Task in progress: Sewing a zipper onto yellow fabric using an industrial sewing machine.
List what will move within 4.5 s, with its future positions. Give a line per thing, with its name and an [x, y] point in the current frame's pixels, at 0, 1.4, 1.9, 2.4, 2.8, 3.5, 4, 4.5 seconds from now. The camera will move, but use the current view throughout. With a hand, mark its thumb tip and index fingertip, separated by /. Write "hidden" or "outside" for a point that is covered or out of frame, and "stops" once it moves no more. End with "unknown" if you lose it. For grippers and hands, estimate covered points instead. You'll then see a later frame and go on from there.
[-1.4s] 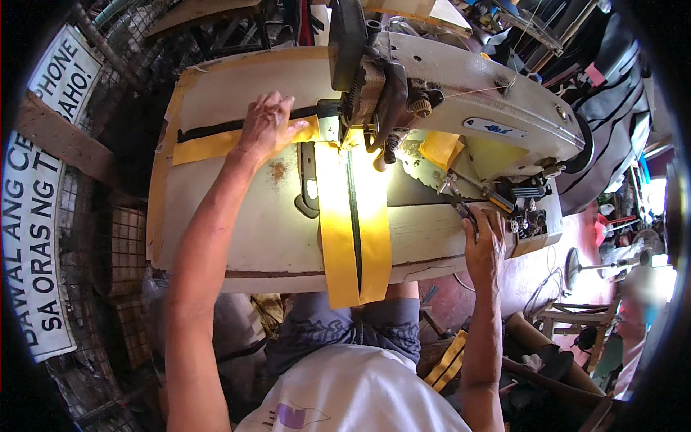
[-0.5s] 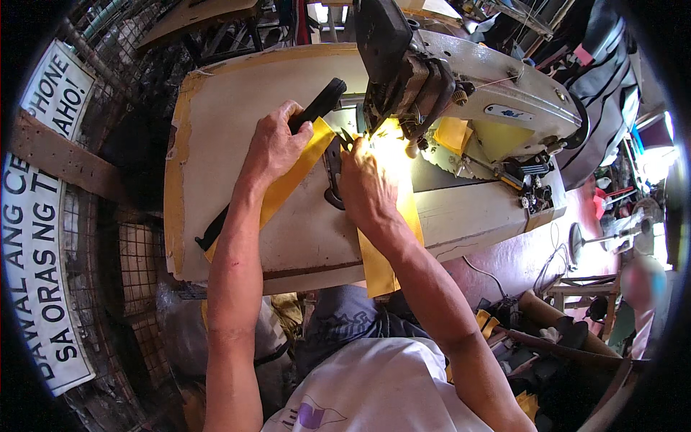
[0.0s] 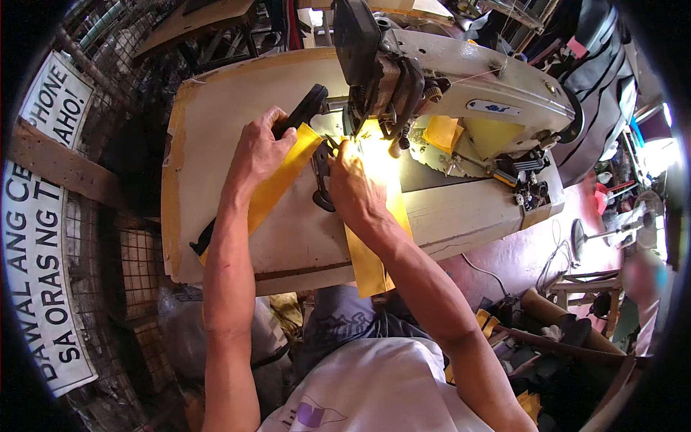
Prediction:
black zipper with one yellow fabric strip: [272, 179] [217, 186] stops
black zipper between two yellow fabric strips: [387, 211] [386, 227] [387, 226] [386, 222] [382, 219] [379, 191] [378, 181] [375, 174]
thread snips: [334, 147] [468, 193] stops
left hand: [292, 128]/[285, 127] [343, 270]/[363, 245] [347, 269]/[366, 246] [330, 252]/[355, 234] [355, 205]/[360, 185] [356, 199]/[356, 181] [356, 204]/[357, 186] [352, 211]/[357, 187]
right hand: [330, 158]/[344, 150] [382, 261]/[375, 240] [383, 267]/[372, 245] [386, 272]/[374, 247] [388, 271]/[377, 250] [388, 261]/[375, 234] [385, 246]/[373, 219] [379, 236]/[366, 208]

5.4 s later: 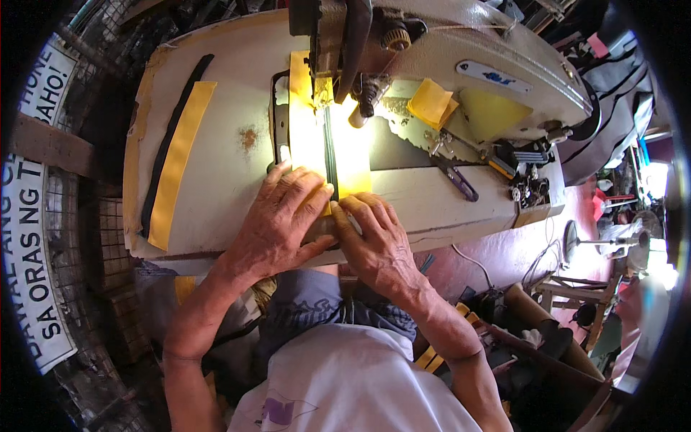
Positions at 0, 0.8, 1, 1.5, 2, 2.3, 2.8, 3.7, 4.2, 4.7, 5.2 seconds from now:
black zipper between two yellow fabric strips: [329, 140] [330, 149] [330, 148] [330, 148] [330, 146] [330, 143] [329, 134] [302, 78] [303, 61] stops
left hand: [325, 223]/[326, 185] [309, 216]/[325, 198] [311, 217]/[325, 199] [314, 223]/[323, 205] [314, 228]/[322, 208] [308, 228]/[320, 211] [321, 254]/[319, 214] [313, 185]/[306, 141] [318, 162]/[315, 126] [312, 150]/[315, 128] [305, 146]/[310, 126]
right hand: [345, 237]/[337, 201] [333, 244]/[334, 216] [332, 244]/[334, 217] [341, 239]/[344, 218] [338, 243]/[335, 213] [339, 244]/[335, 214] [340, 254]/[334, 215] [322, 188]/[331, 137] [603, 111]/[603, 94] [586, 76]/[580, 62] [587, 82]/[582, 80]

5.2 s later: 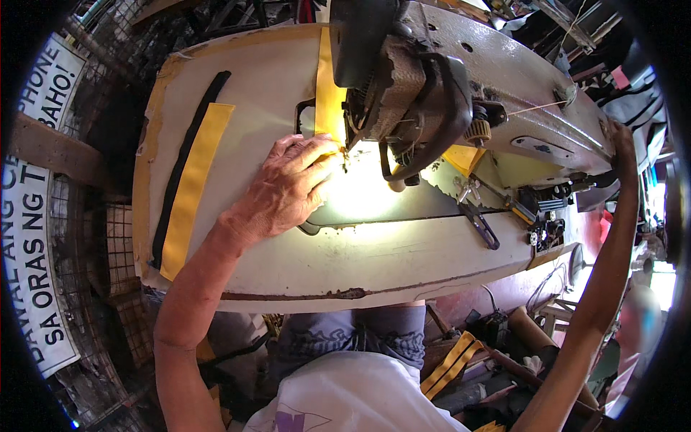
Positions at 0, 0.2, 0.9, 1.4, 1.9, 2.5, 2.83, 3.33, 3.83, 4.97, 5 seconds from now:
black zipper between two yellow fabric strips: [329, 92] [331, 95] [250, 131] [256, 155] [255, 155] [254, 154] [244, 153] [247, 141] [253, 145] [250, 157] [250, 156]
left hand: [330, 186]/[336, 164] [320, 123]/[319, 103] [228, 144]/[217, 141] [225, 173]/[209, 164] [323, 204]/[341, 178] [330, 204]/[341, 175] [326, 131]/[332, 111] [335, 113]/[336, 99] [327, 167]/[341, 150] [330, 185]/[338, 168] [329, 187]/[338, 166]
right hand: [609, 119]/[603, 115] [614, 121]/[607, 119] [623, 121]/[624, 115] [338, 232]/[348, 200] [341, 233]/[347, 197] [336, 230]/[347, 191] [337, 229]/[350, 190] [337, 228]/[347, 189] [337, 234]/[346, 193] [568, 169]/[582, 134] [605, 140]/[613, 113]

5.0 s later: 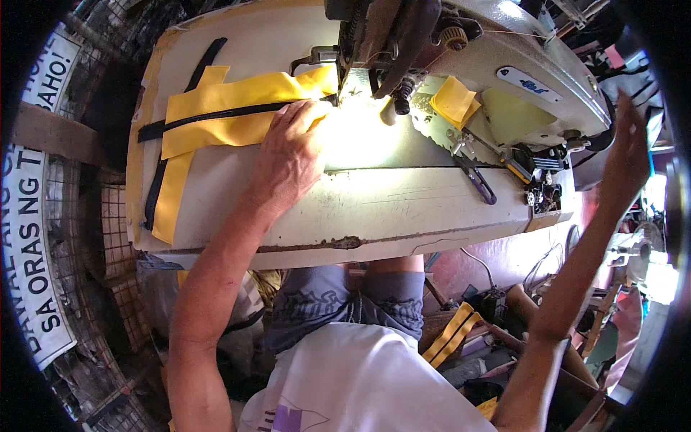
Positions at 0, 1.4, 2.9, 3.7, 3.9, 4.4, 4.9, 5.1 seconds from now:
black zipper with one yellow fabric strip: [173, 167] [173, 167] [173, 167] [183, 173] [194, 180] [275, 188] [277, 197] [272, 196]
black zipper between two yellow fabric strips: [243, 110] [245, 105] [236, 93] [229, 98] [283, 44] stops
left hand: [322, 139]/[331, 118] [324, 134]/[330, 115] [234, 131]/[222, 104] [165, 214]/[154, 194] [159, 222]/[156, 197] [232, 203]/[238, 170] [195, 216]/[184, 183] [181, 222]/[158, 191]
right hand: [597, 98]/[603, 74] [603, 149]/[604, 145] [503, 183]/[514, 166] [235, 141]/[238, 105] [223, 134]/[228, 95] [389, 217]/[397, 187] [371, 224]/[382, 183] [372, 223]/[384, 183]

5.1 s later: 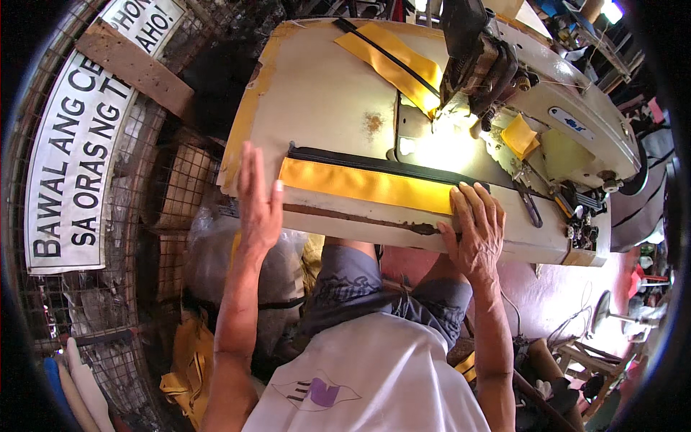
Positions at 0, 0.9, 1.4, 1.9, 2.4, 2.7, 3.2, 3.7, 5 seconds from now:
black zipper with one yellow fabric strip: [369, 179] [373, 176] [375, 180] [386, 181] [397, 183] [390, 180] [403, 187] [403, 185] [354, 167]
yellow fabric strip: hidden [244, 260] [221, 272] [341, 141] [346, 128] [335, 123] [359, 144] stops
left hand: [276, 183]/[263, 150] [253, 274]/[240, 266] [208, 254]/[207, 253] [299, 142]/[325, 119] [384, 153]/[410, 140] [390, 127]/[408, 120] [413, 171]/[425, 162] [410, 171]/[427, 160] [417, 186]/[430, 167]
right hand: [442, 223]/[458, 190] [461, 213]/[469, 188] [450, 220]/[463, 193] [442, 221]/[457, 194] [438, 224]/[454, 194] [437, 223]/[453, 194] [428, 220]/[443, 190] [431, 221]/[445, 191] [427, 212]/[442, 177]

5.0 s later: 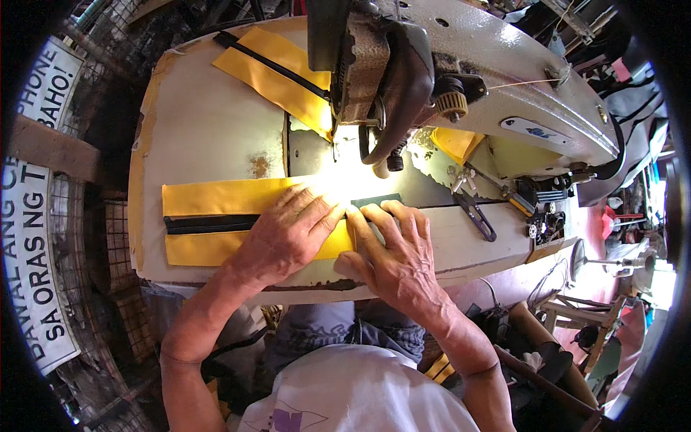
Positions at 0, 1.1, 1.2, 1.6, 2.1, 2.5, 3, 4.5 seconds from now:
black zipper with one yellow fabric strip: [243, 237] [229, 214] [230, 214] [230, 202] [224, 187] [225, 182] [230, 183] [350, 221]
yellow fabric strip: [250, 195] [244, 172] [245, 171] [245, 161] [242, 147] [241, 142] [242, 145] [315, 237]
black sewing machine handwheel: [615, 153] [615, 153] [615, 153] [615, 153] [615, 153] [613, 144] [614, 156] [626, 163]
left hand: [328, 231]/[341, 203] [324, 212]/[333, 184] [324, 211]/[333, 184] [323, 203]/[332, 176] [319, 190]/[331, 164] [322, 183]/[333, 155] [323, 187]/[331, 154] [317, 192]/[327, 170]
right hand: [346, 260]/[357, 214] [329, 236]/[346, 186] [329, 234]/[347, 185] [332, 218]/[345, 178] [576, 201]/[588, 178] [610, 95]/[611, 87] [608, 108]/[604, 108] [346, 267]/[344, 237]

